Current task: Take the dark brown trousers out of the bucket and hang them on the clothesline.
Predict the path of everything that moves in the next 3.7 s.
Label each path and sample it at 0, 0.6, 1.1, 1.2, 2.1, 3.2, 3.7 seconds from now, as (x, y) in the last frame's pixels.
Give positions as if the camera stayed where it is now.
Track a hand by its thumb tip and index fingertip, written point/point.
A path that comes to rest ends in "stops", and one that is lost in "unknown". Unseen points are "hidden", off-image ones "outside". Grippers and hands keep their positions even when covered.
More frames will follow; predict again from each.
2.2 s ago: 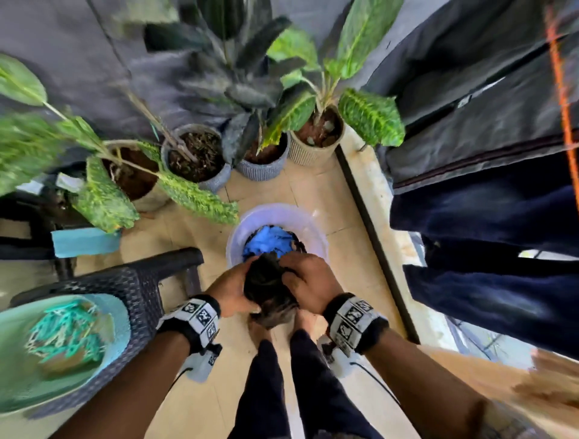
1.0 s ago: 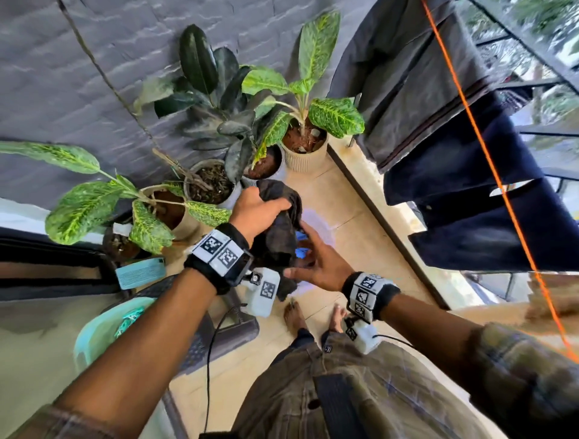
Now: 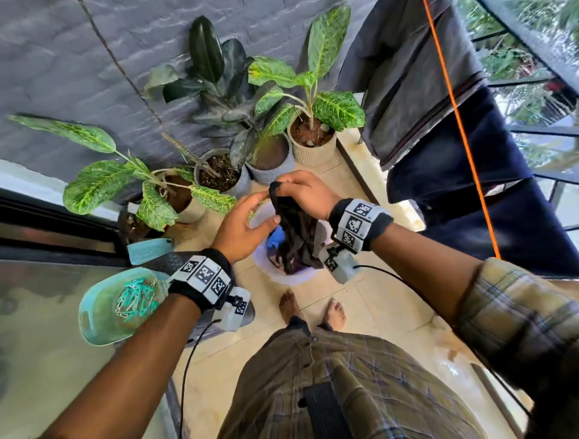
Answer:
dark brown trousers: (295, 231) (281, 217) (264, 227) (259, 225) (262, 239) (258, 246) (263, 252)
left hand: (278, 217)/(273, 191) (247, 202)/(248, 205) (252, 228)/(250, 216) (250, 227)/(243, 219) (236, 232)/(235, 205) (207, 209)/(209, 209) (213, 214)/(221, 209)
right hand: (271, 192)/(278, 203) (280, 185)/(299, 186) (288, 182)/(305, 194) (278, 179)/(292, 196) (305, 228)/(322, 232) (331, 249)/(327, 248) (329, 277)/(348, 278)

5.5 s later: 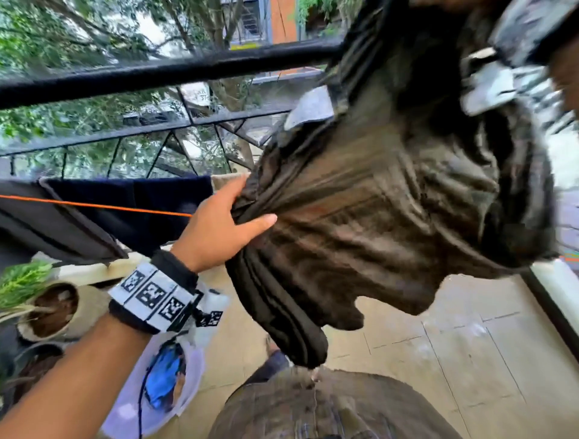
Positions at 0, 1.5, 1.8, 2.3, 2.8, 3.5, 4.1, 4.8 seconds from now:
dark brown trousers: (389, 199) (346, 262) (349, 262) (357, 284) (411, 246) (346, 243) (389, 214) (319, 280)
left hand: (274, 220)/(265, 193) (272, 243)/(269, 239) (316, 241)/(319, 237) (356, 287)/(375, 285) (370, 220)/(370, 217) (313, 207)/(324, 211) (343, 161)/(345, 158) (264, 241)/(256, 245)

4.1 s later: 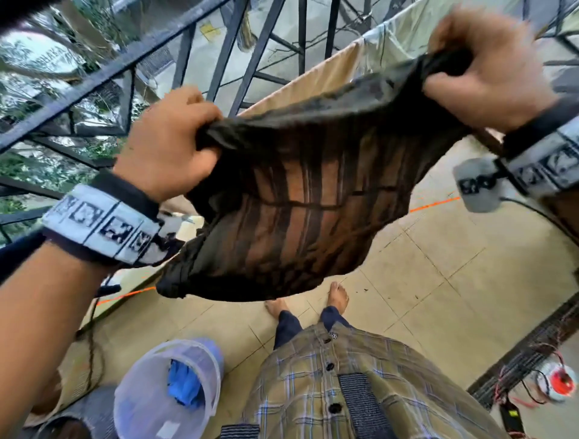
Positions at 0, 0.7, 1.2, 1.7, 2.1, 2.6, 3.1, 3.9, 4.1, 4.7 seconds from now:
dark brown trousers: (312, 190) (277, 266) (280, 269) (265, 260) (247, 282) (249, 299) (211, 292) (212, 296) (216, 295) (184, 289)
left hand: (215, 146)/(223, 131) (193, 258)/(188, 263) (179, 275)/(189, 269) (100, 286)/(79, 278) (59, 308)/(30, 297) (101, 328)/(84, 324) (17, 314)/outside (48, 312)/(38, 320) (51, 306)/(45, 310) outside
right hand: (433, 78)/(428, 60) (396, 246)/(408, 250) (368, 244)/(364, 241) (442, 215)/(437, 222) (437, 164)/(442, 166) (429, 210)/(439, 208) (405, 221)/(421, 225) (388, 214)/(395, 212) (386, 209)/(397, 216) (399, 214)/(392, 209)

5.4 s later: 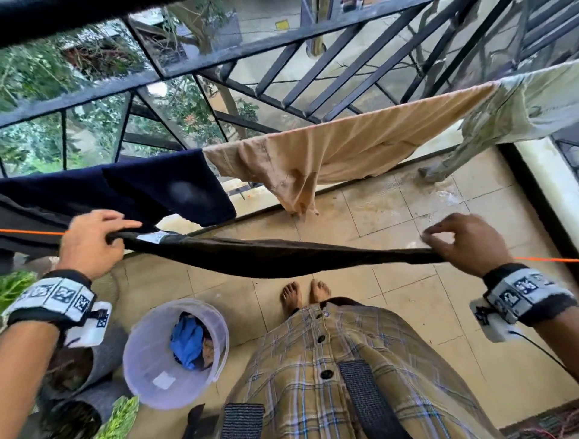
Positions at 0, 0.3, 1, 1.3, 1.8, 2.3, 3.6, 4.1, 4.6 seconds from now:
dark brown trousers: (276, 257) (268, 256) (196, 265) (114, 258) (60, 253) (54, 253) (61, 248) (52, 250) (42, 260)
left hand: (119, 244)/(134, 226) (136, 258)/(153, 239) (37, 272)/(53, 259) outside outside outside outside (24, 223)/outside (84, 240)/(59, 216)
right hand: (423, 237)/(426, 236) (363, 259)/(354, 252) (239, 260)/(242, 254) (132, 260)/(145, 251) (52, 249)/(61, 241) (91, 247)/(105, 232) (187, 252)/(183, 243) (189, 247)/(189, 244) (204, 245)/(208, 232)

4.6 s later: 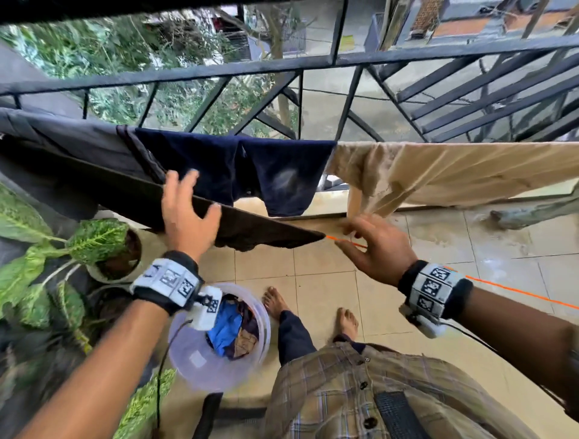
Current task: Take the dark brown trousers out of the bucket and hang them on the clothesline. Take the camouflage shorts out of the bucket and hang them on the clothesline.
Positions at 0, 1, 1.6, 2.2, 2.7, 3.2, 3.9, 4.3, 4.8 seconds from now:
camouflage shorts: (245, 340) (245, 340) (245, 340) (245, 340) (245, 340) (244, 340) (244, 343) (244, 343) (223, 352)
left hand: (217, 205)/(198, 176) (266, 331)/(266, 311) (189, 438)/(193, 424) (194, 410)/(194, 404) (206, 390)/(204, 384) (206, 389)/(203, 384) (206, 389)/(202, 384) (206, 388)/(203, 383) (208, 397)/(200, 390)
right hand: (339, 240)/(341, 228) (323, 242)/(320, 241) (229, 362)/(232, 355) (227, 342)/(233, 344) (230, 331)/(230, 331) (244, 329)/(245, 322) (244, 335)/(242, 331) (242, 334)/(238, 330) (222, 353)/(228, 348)

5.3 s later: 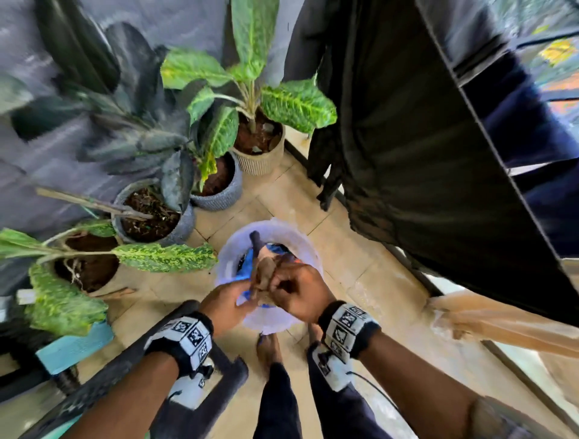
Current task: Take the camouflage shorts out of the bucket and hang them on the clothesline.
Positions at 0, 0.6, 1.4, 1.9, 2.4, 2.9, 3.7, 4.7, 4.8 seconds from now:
camouflage shorts: (265, 272) (255, 310) (276, 307) (260, 297) (241, 350) (270, 328) (239, 354) (275, 323) (281, 324)
left hand: (261, 302)/(260, 292) (246, 315)/(218, 308) (251, 254)/(269, 246) (200, 267)/(220, 216) (241, 286)/(208, 166) (233, 285)/(222, 268) (225, 271)/(160, 295) (112, 321)/(66, 313) (104, 322)/(50, 325)
right hand: (275, 292)/(273, 297) (298, 276)/(298, 283) (332, 218)/(329, 227) (295, 233)/(322, 226) (284, 280)/(286, 321) (352, 288)/(333, 278) (282, 327)/(282, 303) (463, 204)/(449, 207) (450, 208)/(454, 215)

